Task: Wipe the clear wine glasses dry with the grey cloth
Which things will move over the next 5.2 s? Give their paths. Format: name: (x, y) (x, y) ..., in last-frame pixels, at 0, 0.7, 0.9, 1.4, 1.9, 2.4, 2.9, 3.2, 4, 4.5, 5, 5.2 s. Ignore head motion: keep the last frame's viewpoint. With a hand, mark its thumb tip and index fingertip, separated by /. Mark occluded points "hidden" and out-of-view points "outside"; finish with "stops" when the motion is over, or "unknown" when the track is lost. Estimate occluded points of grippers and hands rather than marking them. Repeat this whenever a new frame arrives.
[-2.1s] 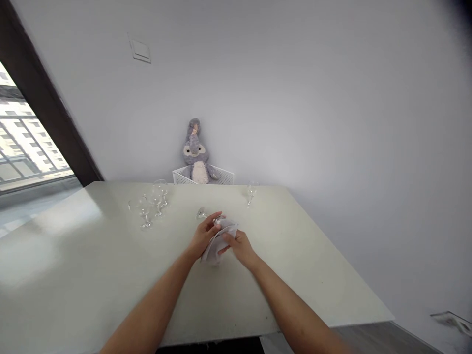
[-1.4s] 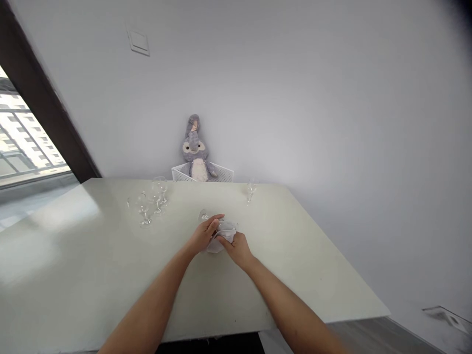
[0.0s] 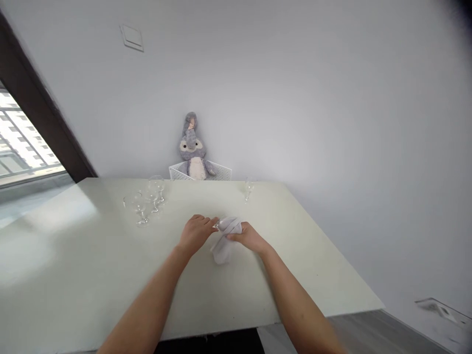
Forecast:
grey cloth: (225, 239) (222, 222) (234, 230) (229, 226) (229, 224) (222, 245) (222, 229) (214, 231) (214, 253) (206, 274) stops
clear wine glass: (219, 226) (216, 225) (230, 235) (226, 217) (232, 212) (216, 221) (208, 220) (199, 217) (199, 216) (218, 228) (248, 200) (248, 198)
left hand: (216, 229)/(219, 221) (215, 229)/(213, 232) (225, 237)/(227, 231) (221, 226)/(218, 214) (226, 236)/(225, 216) (219, 221)/(218, 214) (214, 217)/(209, 213) (201, 212)/(194, 211) (209, 216)/(197, 207) (227, 231)/(215, 211) (209, 219)/(204, 212) (209, 219)/(204, 212)
right hand: (228, 236)/(224, 235) (224, 231)/(218, 222) (235, 223)/(230, 229) (237, 216)/(229, 217) (226, 222)/(222, 228) (215, 237)/(213, 239) (221, 236)/(220, 234) (217, 239)/(213, 228) (222, 224)/(209, 241) (222, 230)/(221, 226) (251, 203)/(250, 207) (250, 203)/(249, 206)

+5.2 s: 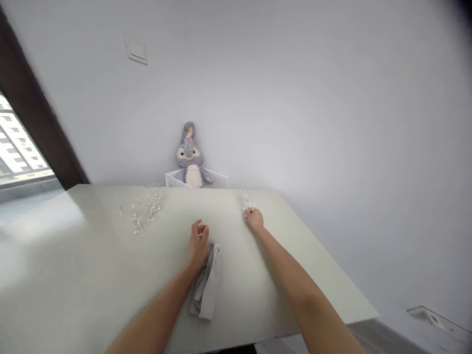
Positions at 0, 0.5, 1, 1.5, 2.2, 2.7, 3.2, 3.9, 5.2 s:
grey cloth: (207, 283) (207, 283) (201, 280) (209, 272) (239, 248) (242, 229) (242, 220) (224, 244) (212, 252)
clear wine glass: (136, 218) (136, 218) (136, 218) (134, 217) (175, 209) (229, 237) (231, 233) (203, 224) (209, 236)
left hand: (207, 228)/(203, 221) (203, 227)/(199, 221) (156, 225)/(156, 225) (114, 223)/(131, 219) (161, 206)/(172, 206) (217, 228)/(227, 226) (222, 228)/(227, 224) (209, 225)/(203, 218) (209, 225)/(216, 223)
right hand: (247, 211)/(247, 214) (247, 218)/(246, 223) (211, 243)/(216, 252) (218, 240)/(218, 236) (245, 220)/(243, 217) (243, 220)/(241, 217) (244, 218)/(243, 217) (223, 233)/(220, 224) (210, 248)/(209, 240)

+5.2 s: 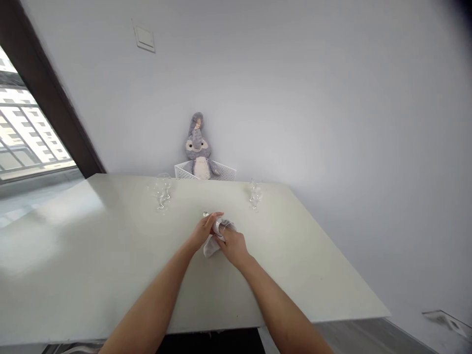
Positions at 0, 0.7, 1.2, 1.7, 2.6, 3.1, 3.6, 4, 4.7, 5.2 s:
grey cloth: (218, 238) (219, 236) (229, 234) (246, 224) (238, 222) (236, 222) (221, 235) (217, 236) (221, 221) (213, 235)
clear wine glass: (215, 224) (216, 219) (223, 219) (224, 219) (232, 216) (232, 213) (217, 221) (212, 221) (206, 214) (196, 212)
left hand: (216, 214)/(223, 213) (220, 220)/(224, 210) (221, 223)/(224, 213) (216, 223)/(216, 215) (227, 226)/(224, 213) (232, 232)/(226, 215) (221, 216)/(221, 212) (218, 217)/(214, 211) (218, 218)/(202, 209) (200, 210)/(185, 206)
right hand: (217, 235)/(216, 228) (226, 224)/(221, 222) (232, 223)/(230, 222) (250, 221)/(246, 221) (248, 209)/(241, 208) (236, 217)/(236, 210) (223, 226)/(220, 228) (218, 236)/(216, 234) (224, 231)/(219, 221) (212, 234)/(209, 233)

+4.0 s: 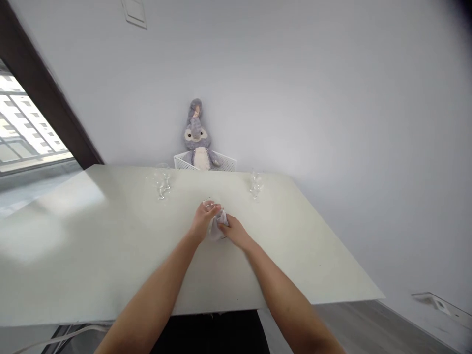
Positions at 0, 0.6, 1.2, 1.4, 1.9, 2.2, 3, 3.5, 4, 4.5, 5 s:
grey cloth: (218, 226) (222, 211) (213, 225) (207, 237) (202, 231) (202, 231) (199, 233) (214, 225) (224, 215) (215, 215) (210, 228)
clear wine glass: (212, 211) (206, 205) (195, 202) (189, 201) (252, 197) (260, 196) stops
clear wine glass: (161, 188) (161, 188) (161, 188) (161, 188) (161, 188) (161, 188) (159, 191) (167, 183) (205, 197) (210, 204) (209, 208)
left hand: (219, 207)/(214, 202) (218, 209)/(202, 199) (200, 201)/(185, 197) (200, 200)/(181, 194) (236, 225)/(221, 200) (217, 210)/(211, 201) (149, 196)/(157, 194) (159, 181)/(164, 184) (205, 197)/(203, 191) (214, 206)/(216, 197) (207, 201)/(213, 199)
right hand: (218, 226)/(217, 224) (225, 222)/(219, 211) (213, 224)/(209, 223) (209, 231)/(213, 234) (243, 208)/(243, 212) (259, 204)/(260, 208) (209, 215)/(215, 222) (226, 208)/(228, 203) (223, 208)/(222, 206) (214, 213)/(213, 213) (208, 220)/(209, 219)

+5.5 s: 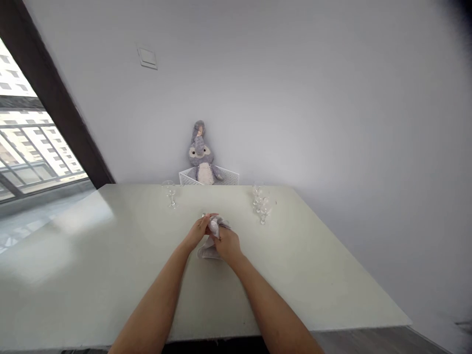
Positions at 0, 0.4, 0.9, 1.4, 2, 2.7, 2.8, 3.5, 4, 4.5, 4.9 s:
grey cloth: (212, 240) (211, 239) (212, 240) (228, 241) (229, 237) (222, 237) (217, 259) (227, 286) (211, 297) stops
clear wine glass: (212, 223) (211, 223) (212, 223) (221, 224) (224, 237) (220, 226) (213, 229) (215, 251) (187, 229) (274, 225) (272, 222)
left hand: (210, 216)/(218, 215) (208, 214)/(216, 214) (210, 216)/(217, 216) (216, 227)/(218, 221) (214, 236)/(218, 226) (220, 235)/(213, 223) (219, 233)/(211, 223) (210, 257)/(217, 231) (204, 236)/(179, 219) (233, 253)/(231, 233) (223, 261)/(227, 253)
right hand: (212, 235)/(211, 232) (210, 236)/(211, 232) (214, 235)/(214, 234) (233, 232)/(228, 228) (229, 219)/(226, 226) (220, 234)/(223, 230) (216, 239)/(218, 234) (228, 271)/(223, 270) (221, 256)/(226, 242) (261, 236)/(263, 245) (266, 233)/(268, 239)

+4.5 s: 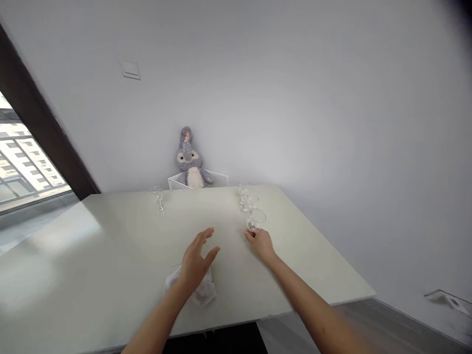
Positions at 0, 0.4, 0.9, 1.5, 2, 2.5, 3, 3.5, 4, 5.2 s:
grey cloth: (195, 286) (195, 286) (195, 286) (174, 278) (179, 275) (191, 252) (201, 233) (198, 244) (200, 241) (203, 237)
clear wine glass: (159, 201) (159, 201) (159, 201) (158, 203) (163, 201) (197, 216) (201, 222) (197, 223) (199, 223) (202, 226)
left hand: (217, 247)/(215, 230) (210, 258)/(214, 250) (197, 246)/(198, 239) (148, 207)/(155, 206) (153, 199)/(162, 199) (190, 215)/(191, 208) (200, 222)/(202, 216) (202, 227)/(207, 216) (203, 224)/(208, 216) (204, 224)/(210, 218)
right hand: (246, 231)/(248, 240) (252, 229)/(255, 235) (258, 239)/(261, 242) (183, 292)/(182, 282) (196, 256)/(199, 265) unknown

